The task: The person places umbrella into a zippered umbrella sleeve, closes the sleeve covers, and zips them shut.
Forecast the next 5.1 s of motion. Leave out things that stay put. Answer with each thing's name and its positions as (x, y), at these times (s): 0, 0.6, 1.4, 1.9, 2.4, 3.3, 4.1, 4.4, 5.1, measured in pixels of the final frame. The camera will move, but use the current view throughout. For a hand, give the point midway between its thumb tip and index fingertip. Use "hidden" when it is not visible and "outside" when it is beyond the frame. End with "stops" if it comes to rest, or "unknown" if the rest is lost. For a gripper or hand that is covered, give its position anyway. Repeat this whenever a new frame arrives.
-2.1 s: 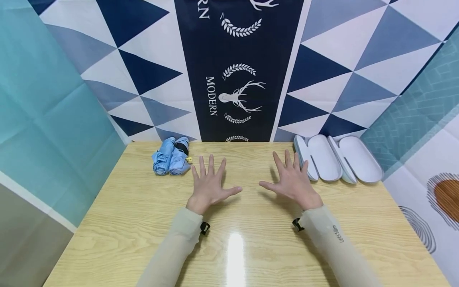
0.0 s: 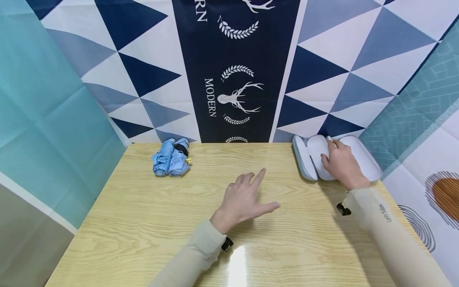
light blue zippered umbrella case: (315, 158) (315, 158) (315, 158) (315, 158) (315, 158) (310, 159) (307, 166) (303, 170) (293, 177)
left hand: (279, 186) (287, 192) (286, 193) (285, 193) (283, 193) (281, 192) (278, 186) (277, 184) (277, 182)
right hand: (334, 146) (337, 152) (338, 156) (341, 159) (343, 160) (338, 165) (335, 172) (332, 175) (319, 174)

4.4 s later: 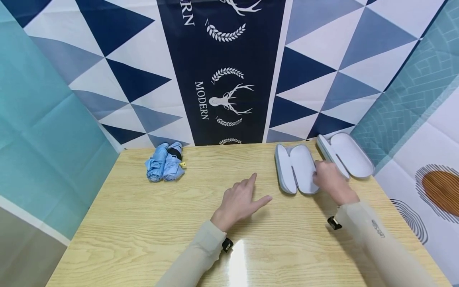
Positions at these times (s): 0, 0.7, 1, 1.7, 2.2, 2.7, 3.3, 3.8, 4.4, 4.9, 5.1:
light blue zippered umbrella case: (296, 169) (287, 176) (287, 176) (282, 179) (276, 181) (272, 183) (265, 183) (260, 185) (254, 188) (247, 190) (246, 191)
left hand: (270, 184) (270, 182) (271, 179) (272, 175) (265, 174) (259, 178) (253, 180) (249, 181) (242, 184) (235, 186) (234, 186)
right hand: (325, 173) (312, 172) (312, 168) (304, 172) (298, 176) (295, 179) (289, 178) (285, 179) (279, 182) unknown

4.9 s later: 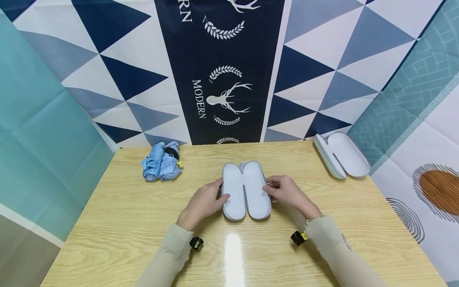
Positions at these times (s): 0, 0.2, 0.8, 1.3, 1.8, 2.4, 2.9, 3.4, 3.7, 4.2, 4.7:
light blue zippered umbrella case: (245, 190) (244, 190) (239, 192) stops
left hand: (233, 185) (232, 186) (227, 187) (226, 188) (226, 187) (224, 184) (215, 176) (202, 175) (195, 171) (185, 164) (184, 159)

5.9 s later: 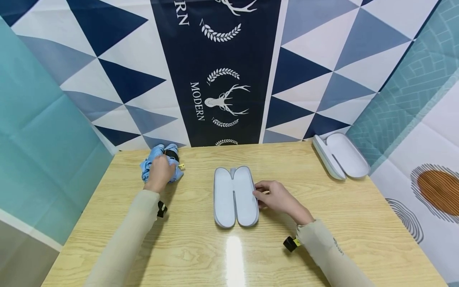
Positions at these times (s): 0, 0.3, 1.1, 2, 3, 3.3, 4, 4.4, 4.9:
folded blue umbrella with black band: (171, 163) (173, 164) (178, 171) (189, 177) (198, 174) (204, 176) (215, 188) (216, 190) (216, 194)
left hand: (178, 164) (179, 164) (184, 174) (193, 181) (201, 180) (209, 183) (218, 192) (220, 194) (225, 195)

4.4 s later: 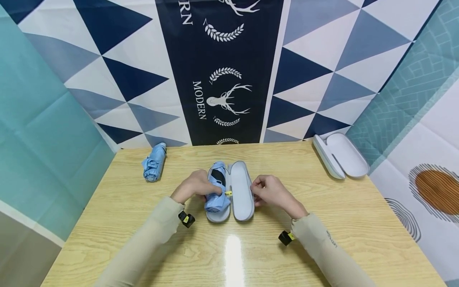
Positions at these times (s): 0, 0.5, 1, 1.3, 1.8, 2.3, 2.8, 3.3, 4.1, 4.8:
left hand: (222, 192) (226, 193) (227, 192) (221, 183) stops
right hand: (259, 188) (258, 187) (257, 186) (255, 186) (253, 184) (256, 183) (254, 184) (250, 186) (243, 186) (239, 187)

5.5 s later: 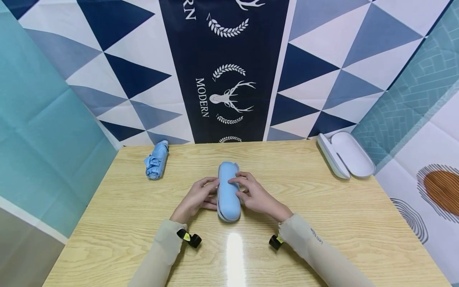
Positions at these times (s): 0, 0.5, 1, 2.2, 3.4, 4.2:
left hand: (226, 180) (234, 184) (234, 186) (232, 179) (235, 176) (237, 185)
right hand: (240, 187) (237, 187) (241, 182) (244, 180) (246, 185) (249, 186)

